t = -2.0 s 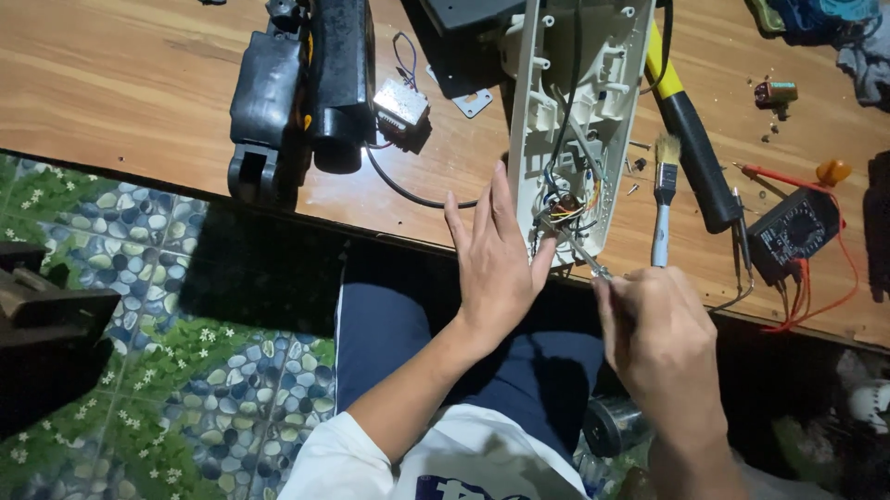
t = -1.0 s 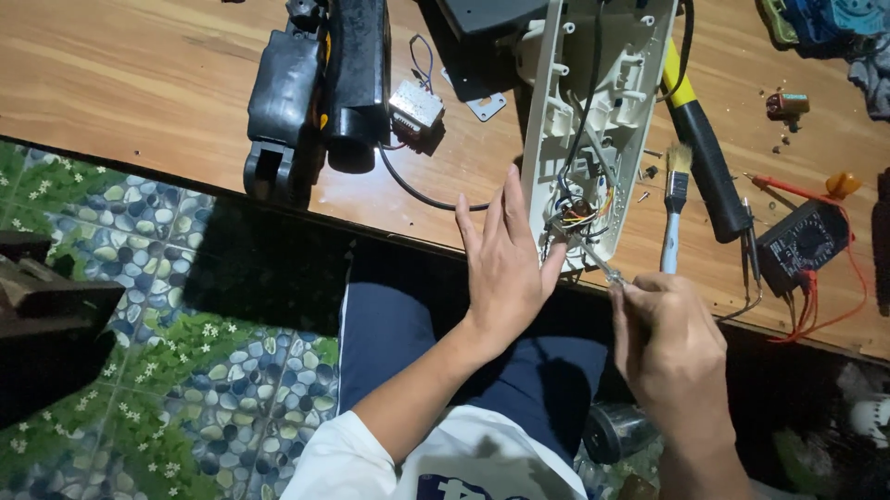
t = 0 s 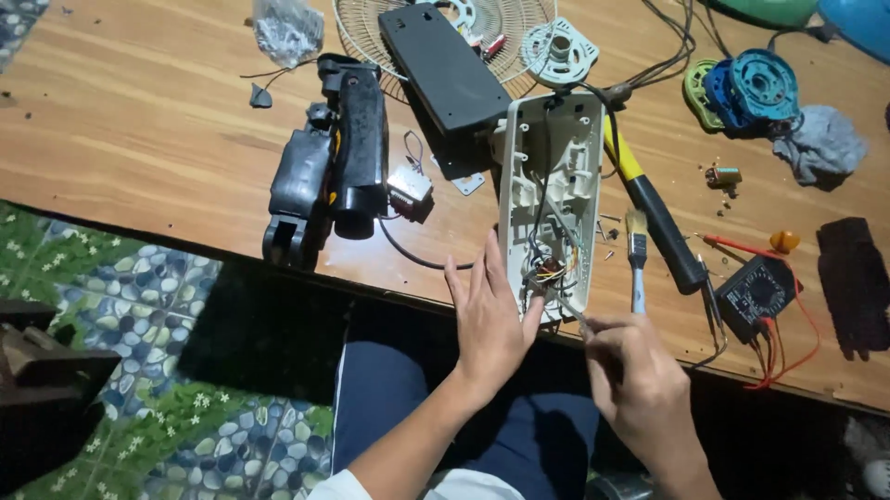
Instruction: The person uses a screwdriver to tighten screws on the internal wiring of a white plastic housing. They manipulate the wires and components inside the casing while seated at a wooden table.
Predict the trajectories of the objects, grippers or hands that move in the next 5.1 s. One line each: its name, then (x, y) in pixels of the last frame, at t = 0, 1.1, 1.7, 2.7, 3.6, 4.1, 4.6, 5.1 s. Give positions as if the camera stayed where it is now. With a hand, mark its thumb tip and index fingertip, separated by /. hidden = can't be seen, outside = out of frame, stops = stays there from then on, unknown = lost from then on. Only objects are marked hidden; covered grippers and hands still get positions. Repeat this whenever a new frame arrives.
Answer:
right hand: (590, 350)/(597, 345) (586, 342)/(604, 333) (584, 349)/(602, 357) (591, 345)/(615, 344) (594, 353)/(611, 341) (595, 359)/(598, 348) (575, 355)/(609, 330) (595, 342)/(616, 327)

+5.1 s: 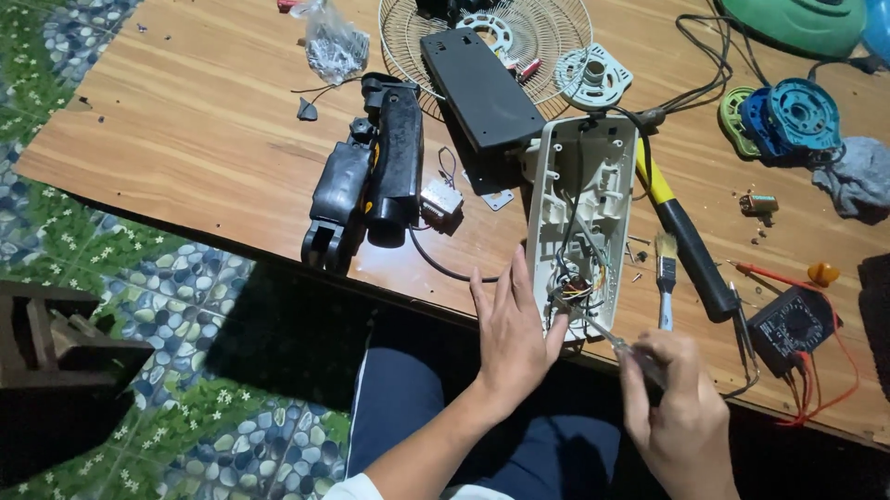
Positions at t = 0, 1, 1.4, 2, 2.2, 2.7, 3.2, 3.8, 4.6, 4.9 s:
clear-handled screwdriver: (622, 347) (619, 354) (618, 357) (663, 372) (634, 349) (596, 338) (599, 340) (623, 351) (671, 334) (661, 313)
small silver screw: hidden hidden hidden hidden hidden hidden hidden hidden (641, 314) (635, 296)
right hand: (621, 361)/(643, 348) (618, 377)/(627, 365) (612, 373)/(633, 367) (663, 366)/(661, 360) (616, 341)/(614, 324) (567, 314)/(576, 309) (568, 311)/(577, 309) (601, 322)/(610, 320) (650, 318)/(656, 317) (644, 302)/(648, 303)

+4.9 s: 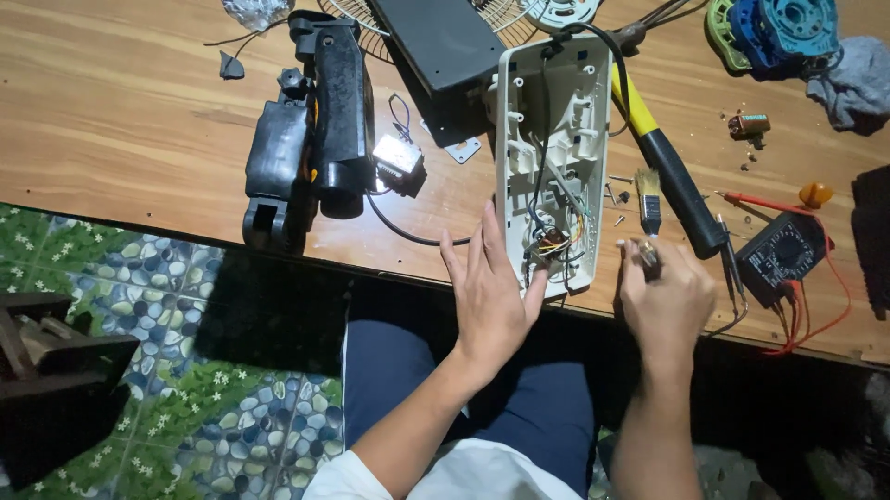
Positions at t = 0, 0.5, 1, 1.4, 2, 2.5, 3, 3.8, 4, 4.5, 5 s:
white plastic fan housing with wiring: (552, 167) (553, 169) (553, 167) (556, 168) (558, 164) (557, 167) (564, 159) (573, 162) stops
clear-handled screwdriver: (648, 258) (647, 259) (577, 269) (579, 270) (575, 267) (574, 266) (576, 263) (604, 264) stops
left hand: (542, 276)/(486, 207) (543, 277)/(487, 207) (534, 277)/(486, 206) (535, 271)/(487, 207) (535, 275)/(486, 205) (534, 278)/(486, 207) (533, 279)/(485, 204) (557, 279)/(518, 213) (545, 269)/(525, 218) (551, 271)/(521, 224) (551, 269)/(516, 226)
right hand: (630, 248)/(635, 249) (626, 243)/(628, 236) (534, 254)/(572, 224) (536, 257)/(570, 234) (539, 262)/(568, 233) (541, 256)/(563, 231) (541, 254)/(565, 233) (564, 262)/(589, 231) stops

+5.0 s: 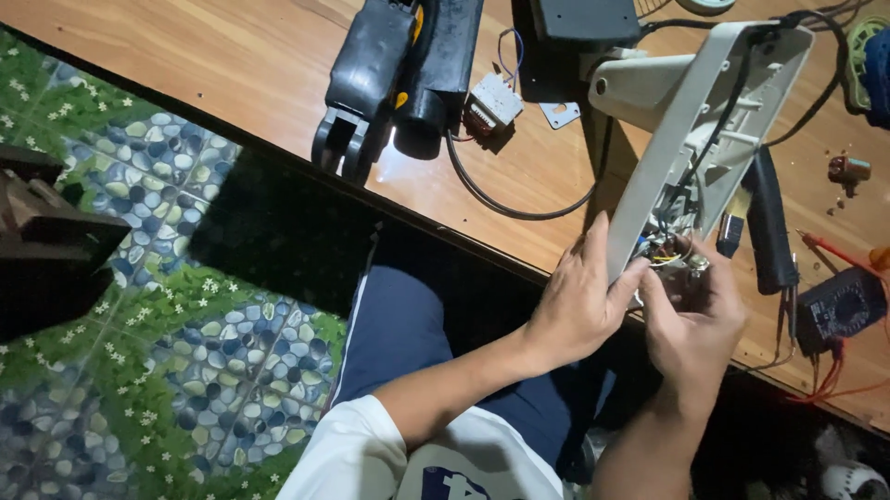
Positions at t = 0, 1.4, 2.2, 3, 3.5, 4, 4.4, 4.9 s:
white plastic fan housing with wiring: (702, 158) (694, 160) (681, 156) (680, 157) (680, 156) (682, 158) (678, 155) (676, 154)
clear-handled screwdriver: (694, 274) (692, 297) (683, 311) (668, 305) (666, 296) (691, 297) (702, 299) (696, 286)
left hand: (645, 269)/(609, 211) (615, 257)/(594, 223) (606, 251)/(596, 219) (615, 247)/(603, 217) (627, 259)/(601, 223) (609, 248)/(598, 220) stops
right hand: (648, 265)/(681, 236) (651, 274)/(689, 250) (662, 282)/(677, 275) (646, 268)/(660, 269) (646, 267)/(660, 268) (647, 260)/(702, 252) (648, 265)/(725, 241) (644, 261)/(708, 231)

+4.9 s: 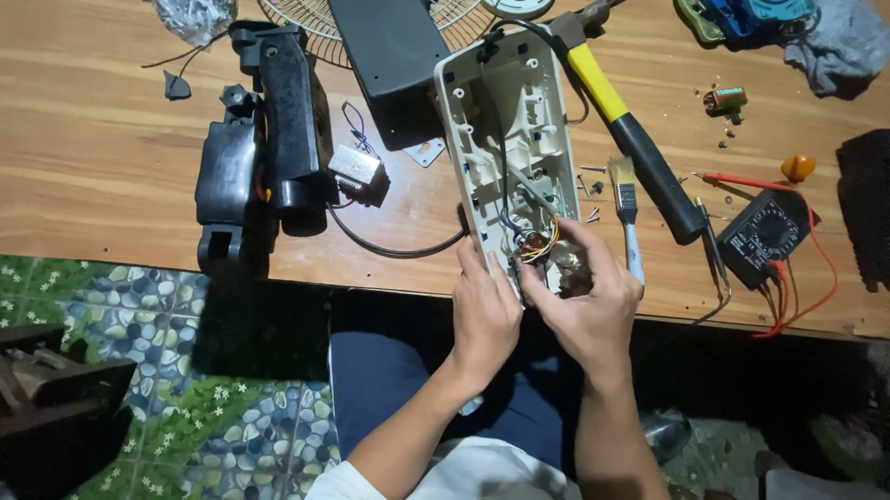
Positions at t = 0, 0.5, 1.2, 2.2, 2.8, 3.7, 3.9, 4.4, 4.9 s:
white plastic fan housing with wiring: (513, 161) (517, 158) (525, 152) (537, 152) stops
clear-handled screwdriver: (572, 272) (568, 267) (548, 270) (576, 267) (579, 262) (579, 251) (580, 249) (580, 249) (576, 264)
left hand: (492, 255)/(485, 237) (494, 254)/(483, 235) (496, 261)/(482, 233) (518, 275)/(480, 224) (520, 272)/(492, 237) (534, 264)/(496, 234) (540, 265)/(498, 237) (540, 267)/(500, 238) (513, 271)/(488, 233)
right hand: (523, 264)/(560, 220) (525, 265)/(565, 217) (519, 253)/(522, 228) (531, 254)/(548, 222) (539, 254)/(553, 221) (541, 252)/(551, 216) (541, 253)/(556, 216) (541, 254)/(558, 218) (530, 265)/(554, 225)

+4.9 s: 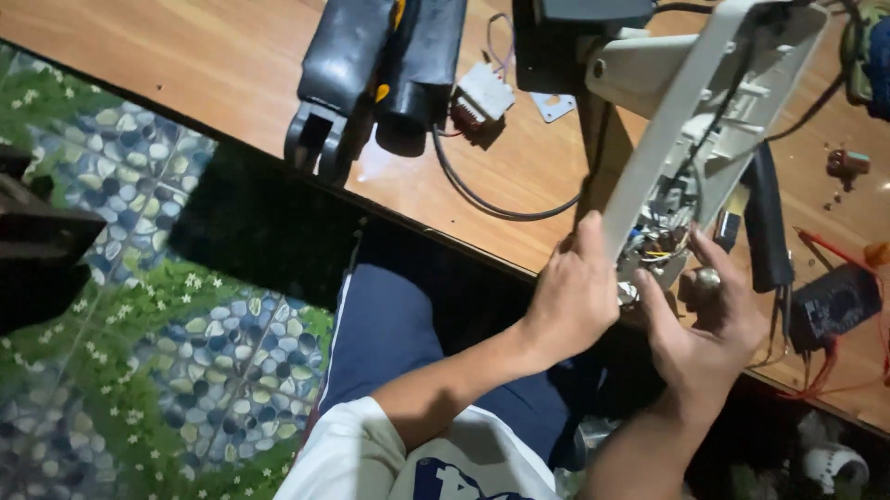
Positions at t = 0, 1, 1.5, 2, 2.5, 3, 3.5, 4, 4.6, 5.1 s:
white plastic fan housing with wiring: (706, 144) (682, 138) (659, 128) (602, 136) (582, 140) (596, 164) (679, 175) (671, 171) (669, 184) (662, 182)
clear-handled screwdriver: (705, 283) (768, 415) (732, 415) (700, 412) (662, 402) (650, 367) (689, 335) (660, 298) (683, 318) (646, 295)
left hand: (608, 265)/(599, 217) (627, 235)/(625, 181) (611, 225)/(608, 167) (581, 227)/(572, 187) (564, 232)/(562, 204) (565, 243)/(569, 204) (591, 262)/(590, 218) (592, 259)/(591, 226) (592, 260)/(595, 236) (593, 257)/(594, 233)
right hand: (642, 267)/(698, 235) (733, 352)/(748, 344) (699, 360)/(714, 350) (666, 362)/(678, 352) (627, 356)/(646, 342) (616, 325)/(641, 319) (636, 301)/(693, 283) (616, 273)/(662, 251) (655, 284)/(679, 271) (634, 294)/(647, 246)

